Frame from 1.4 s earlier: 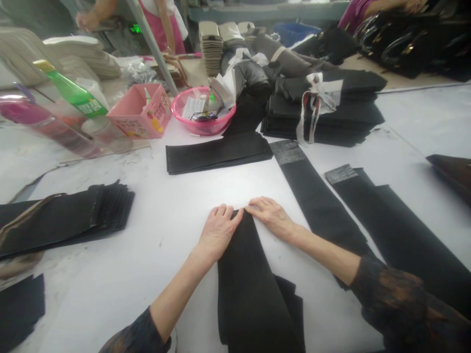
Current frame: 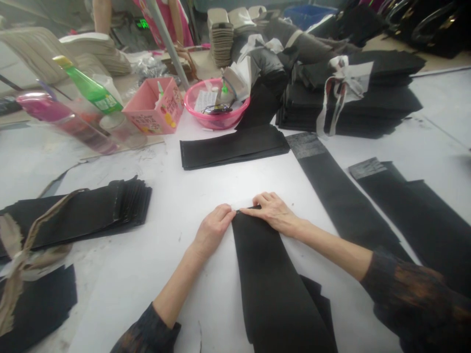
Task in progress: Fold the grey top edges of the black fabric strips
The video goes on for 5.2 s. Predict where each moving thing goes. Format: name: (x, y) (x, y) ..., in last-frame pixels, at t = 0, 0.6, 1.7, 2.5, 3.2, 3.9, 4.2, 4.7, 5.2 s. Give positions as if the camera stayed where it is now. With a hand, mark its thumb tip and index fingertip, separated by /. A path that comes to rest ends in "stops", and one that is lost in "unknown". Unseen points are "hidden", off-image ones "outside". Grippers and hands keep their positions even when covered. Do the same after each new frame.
black fabric strip with folded edge: (274, 286) (273, 285) (272, 285) (271, 287) (275, 314) outside outside outside outside
left hand: (231, 218)/(237, 214) (233, 219)/(238, 214) (227, 224)/(237, 213) (222, 224)/(229, 216) (245, 245)/(248, 247) (242, 280)/(251, 277) (217, 294)/(227, 286) (259, 302)/(257, 287) (257, 314)/(253, 314)
right hand: (256, 212)/(241, 209) (254, 213)/(239, 209) (263, 211)/(253, 206) (249, 212)/(250, 208) (251, 233)/(250, 236) (258, 265)/(260, 271) (279, 275)/(281, 276) (269, 290)/(270, 284) (300, 284)/(286, 279)

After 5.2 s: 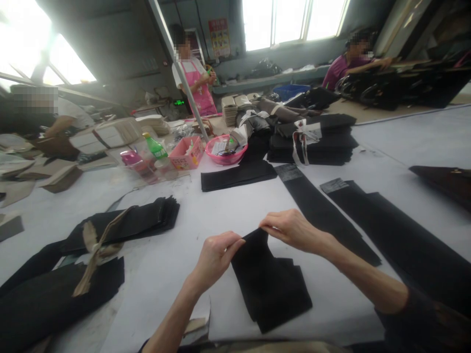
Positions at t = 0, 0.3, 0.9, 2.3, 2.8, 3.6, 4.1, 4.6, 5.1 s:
black fabric strip with folded edge: (263, 277) (255, 279) (256, 279) (260, 268) (250, 262) (232, 230) (226, 235) (235, 243) (256, 253)
left hand: (243, 242)/(243, 251) (226, 243)/(224, 254) (228, 243)/(228, 253) (221, 237)/(226, 242) (227, 228)/(227, 240) (180, 210)/(181, 211) (163, 228)/(160, 218) (166, 231)/(166, 226) (194, 267)/(194, 257)
right hand: (264, 229)/(260, 232) (288, 213)/(283, 214) (241, 231)/(242, 233) (256, 218)/(254, 222) (234, 229)/(233, 223) (277, 241)/(272, 239) (266, 240)/(269, 242) (283, 230)/(282, 228) (254, 234)/(252, 229)

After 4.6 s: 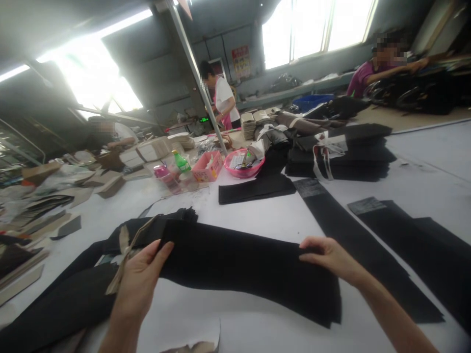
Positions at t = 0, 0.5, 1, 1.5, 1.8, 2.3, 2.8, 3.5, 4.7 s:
black fabric strip with folded edge: (247, 265) (268, 277) (260, 270) (259, 264) (266, 269) (261, 274) (257, 233) (252, 187) (253, 190)
black fabric strip with grey end: (350, 241) (350, 241) (350, 241) (350, 241) (350, 241) (350, 241) (350, 241) (350, 241) (342, 227)
left hand: (183, 244)/(183, 239) (206, 283)/(207, 272) (206, 300)/(212, 282) (206, 312)/(211, 294) (205, 312)/(210, 296) (208, 277)/(209, 272) (209, 227)/(208, 226) (223, 196)/(217, 193) (297, 257)/(304, 257)
right hand: (300, 256)/(299, 253) (268, 255)/(266, 249) (215, 275)/(209, 261) (221, 261)/(220, 247) (224, 265)/(227, 254) (257, 265)/(256, 254) (305, 225)/(305, 224) (294, 192)/(293, 188) (422, 284)/(407, 284)

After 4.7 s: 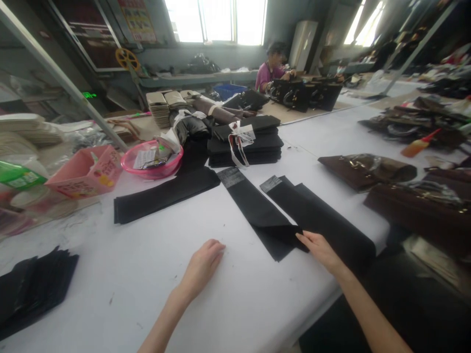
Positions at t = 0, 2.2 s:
black fabric strip with grey end: (256, 206) (221, 273)
left hand: (220, 253)/(227, 249) (205, 265)/(202, 251)

